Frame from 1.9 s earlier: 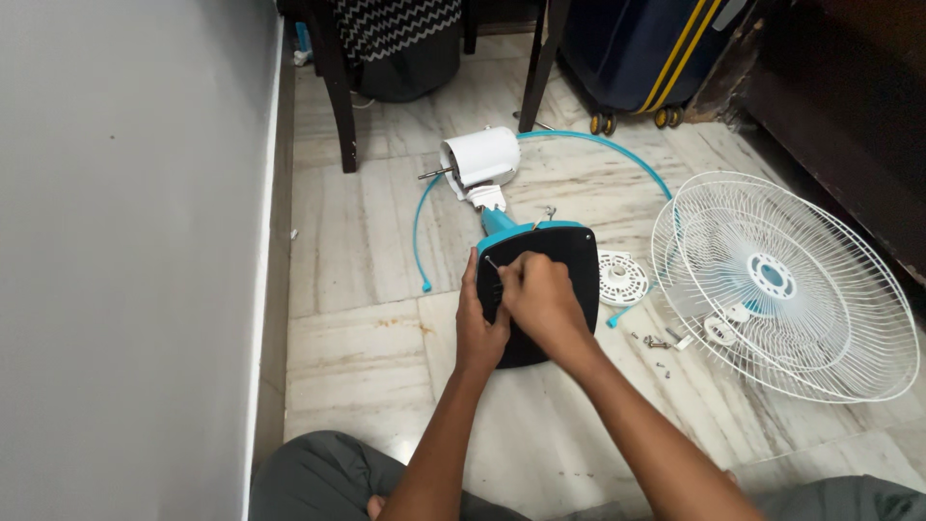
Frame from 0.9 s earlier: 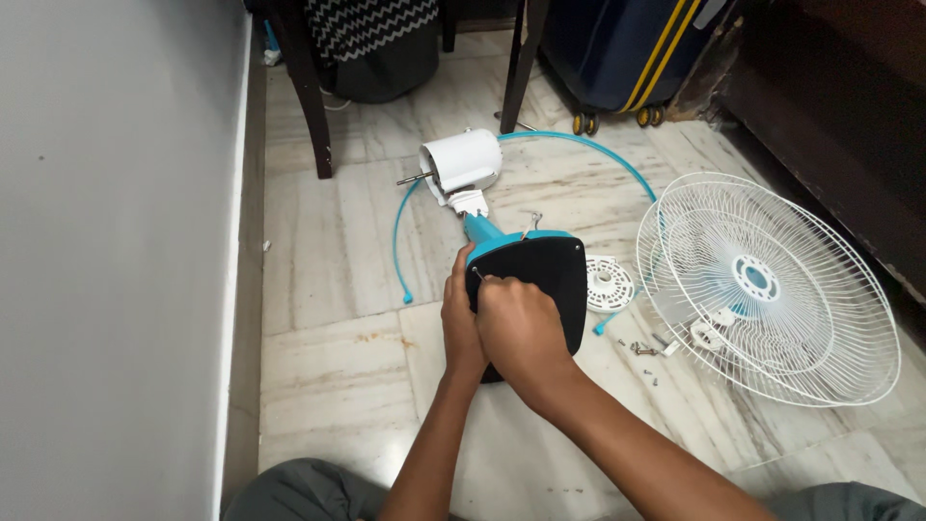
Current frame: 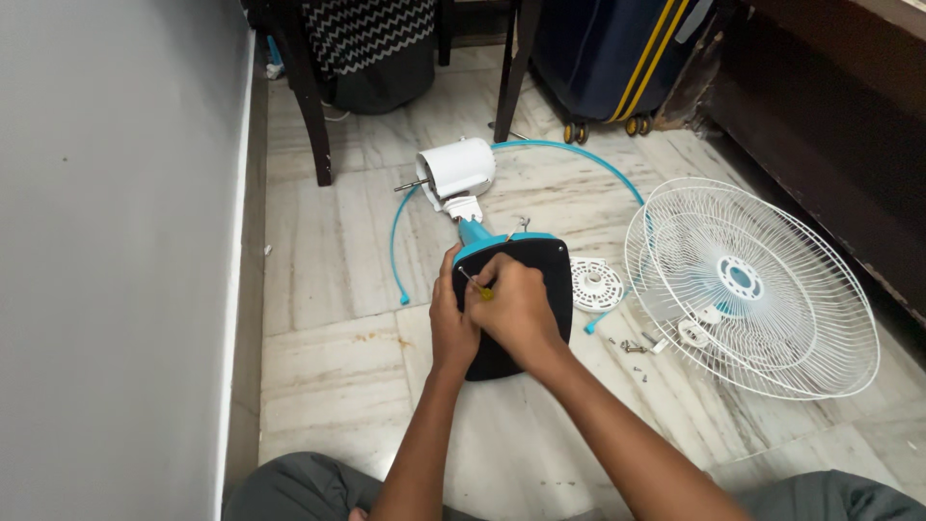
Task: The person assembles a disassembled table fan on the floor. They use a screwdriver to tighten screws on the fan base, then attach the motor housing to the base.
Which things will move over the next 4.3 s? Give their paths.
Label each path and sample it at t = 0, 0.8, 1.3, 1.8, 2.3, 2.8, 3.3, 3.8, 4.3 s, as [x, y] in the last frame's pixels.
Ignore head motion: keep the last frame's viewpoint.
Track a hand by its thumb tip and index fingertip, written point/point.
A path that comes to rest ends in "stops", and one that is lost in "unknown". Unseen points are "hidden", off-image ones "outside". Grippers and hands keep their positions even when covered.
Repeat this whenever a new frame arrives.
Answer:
yellow-handled screwdriver: [479, 287] [471, 277] [479, 292] [466, 278] [479, 283] [583, 343] [592, 344] [578, 336] [575, 340]
left hand: [472, 281]/[455, 245] [474, 272]/[452, 239] [475, 285]/[454, 243] [482, 289]/[451, 247] [477, 288]/[453, 244] [500, 332]/[473, 305] [500, 334]/[474, 312] [510, 346]/[478, 316] [514, 341]/[479, 310]
right hand: [471, 284]/[486, 283] [474, 273]/[475, 287] [472, 287]/[479, 290] [470, 293]/[474, 305] [476, 283]/[479, 297] [571, 349]/[580, 341] [565, 350]/[573, 324] [545, 350]/[562, 328] [542, 350]/[562, 331]

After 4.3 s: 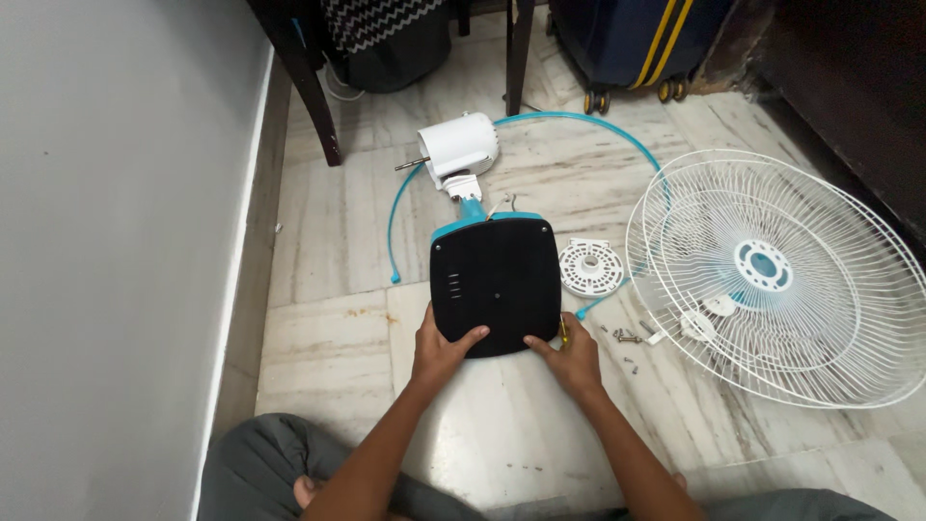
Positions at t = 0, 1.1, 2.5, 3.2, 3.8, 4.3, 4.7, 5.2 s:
yellow-handled screwdriver: [563, 331] [648, 360] [573, 345] [572, 350] [570, 364] stops
left hand: [487, 329]/[457, 295] [487, 336]/[463, 304] [492, 334]/[476, 320] stops
right hand: [525, 339]/[551, 320] [641, 373]/[653, 373] [554, 343]/[559, 343] [550, 338]/[554, 351] [566, 367]/[571, 359] [563, 372]/[571, 358] [568, 375]/[572, 354] [572, 373]/[570, 351]

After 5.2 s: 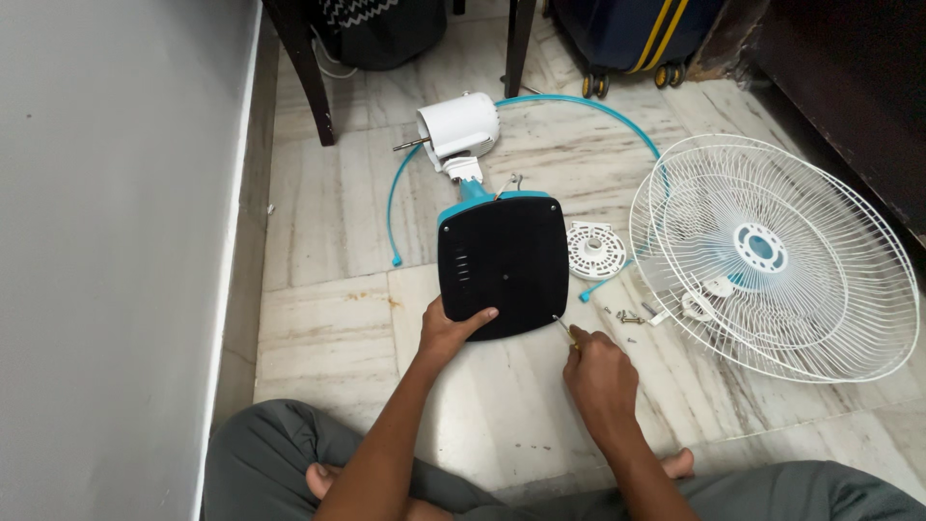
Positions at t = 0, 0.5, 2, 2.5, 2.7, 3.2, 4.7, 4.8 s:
right hand: [576, 350]/[573, 329] [577, 350]/[574, 331] [568, 349]/[551, 340] [553, 344]/[568, 340] [563, 342]/[574, 345] [565, 337]/[569, 350] [574, 332]/[556, 346] [577, 340]/[557, 350]

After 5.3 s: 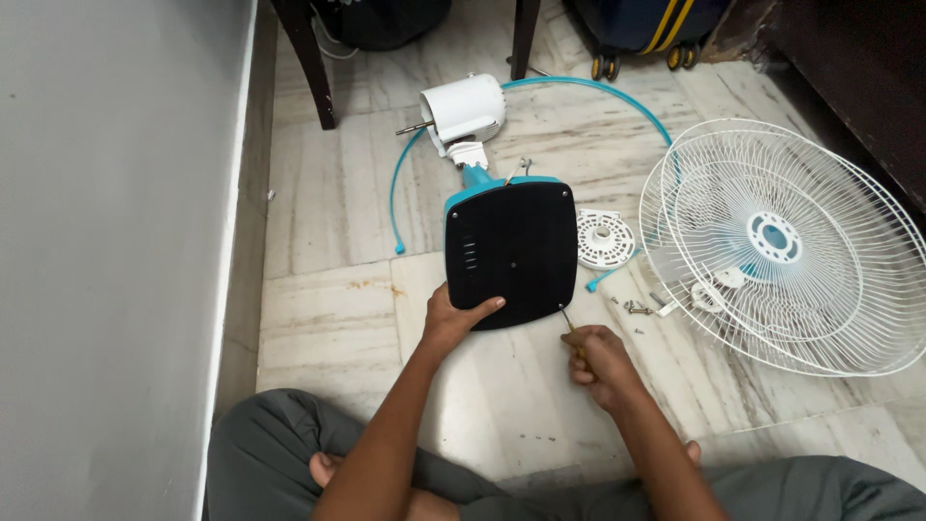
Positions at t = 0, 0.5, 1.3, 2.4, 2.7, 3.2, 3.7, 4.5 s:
right hand: [565, 335]/[573, 331] [572, 327]/[573, 339] [560, 330]/[573, 328] [575, 325]/[569, 323] [560, 326]/[568, 330] [569, 322]/[568, 333] [577, 317]/[568, 320] [566, 324]/[569, 330]

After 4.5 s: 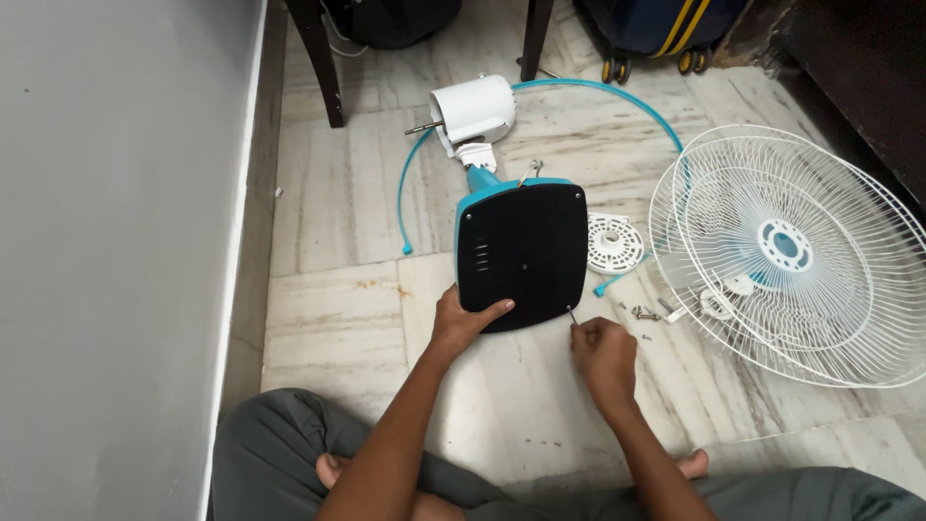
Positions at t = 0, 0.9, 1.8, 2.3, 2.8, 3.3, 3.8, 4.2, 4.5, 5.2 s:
yellow-handled screwdriver: [579, 327] [580, 328] [580, 326] [581, 326] [581, 324] [581, 330] [582, 325] [581, 322] [579, 322] [660, 333]
right hand: [574, 329]/[577, 336] [578, 335]/[582, 337] [587, 320]/[579, 325] [578, 331]/[586, 328] [578, 323]/[583, 331] [585, 321]/[584, 330] [579, 327]/[584, 326] [576, 322]/[581, 325] [578, 320]/[576, 324] [651, 339]/[658, 331]

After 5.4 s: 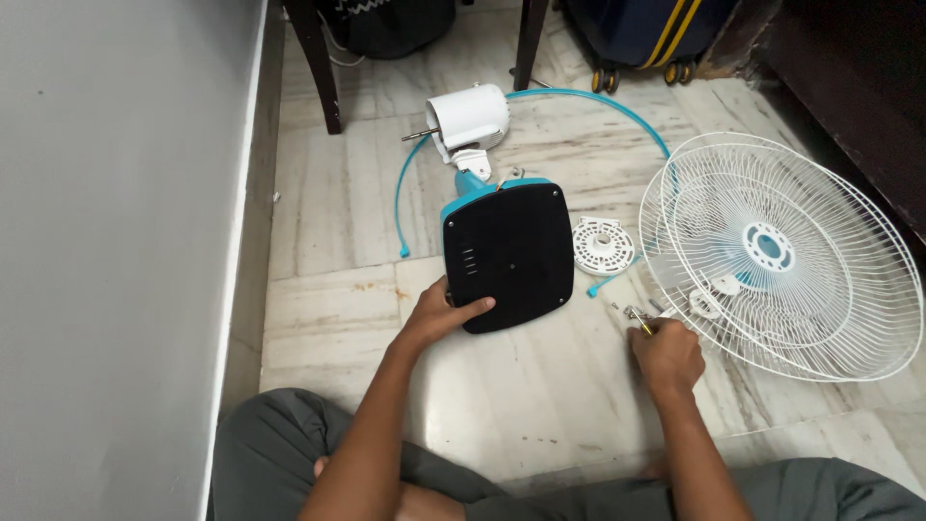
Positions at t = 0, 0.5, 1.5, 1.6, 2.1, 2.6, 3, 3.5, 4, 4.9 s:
teal table fan body with black base and white motor: [503, 224] [513, 222] [525, 218] stops
yellow-handled screwdriver: [644, 326] [636, 328] [532, 326] [529, 326] [526, 323] [523, 329] [532, 337] [532, 342] [531, 346] [520, 341]
left hand: [492, 305]/[474, 280] [494, 315]/[481, 281] [502, 285]/[493, 283] [504, 284]/[493, 282] [502, 284]/[492, 283] [501, 282]/[490, 281] [502, 285]/[492, 282] [501, 283]/[491, 274] [502, 284]/[492, 283] [502, 285]/[493, 283]
right hand: [634, 336]/[648, 330] [637, 336]/[640, 329] [507, 326]/[507, 317] [506, 326]/[506, 317] [504, 325]/[510, 321] [504, 326]/[511, 318] [513, 336]/[528, 324] [528, 345]/[532, 336] [525, 350]/[530, 340] [522, 344]/[521, 348]

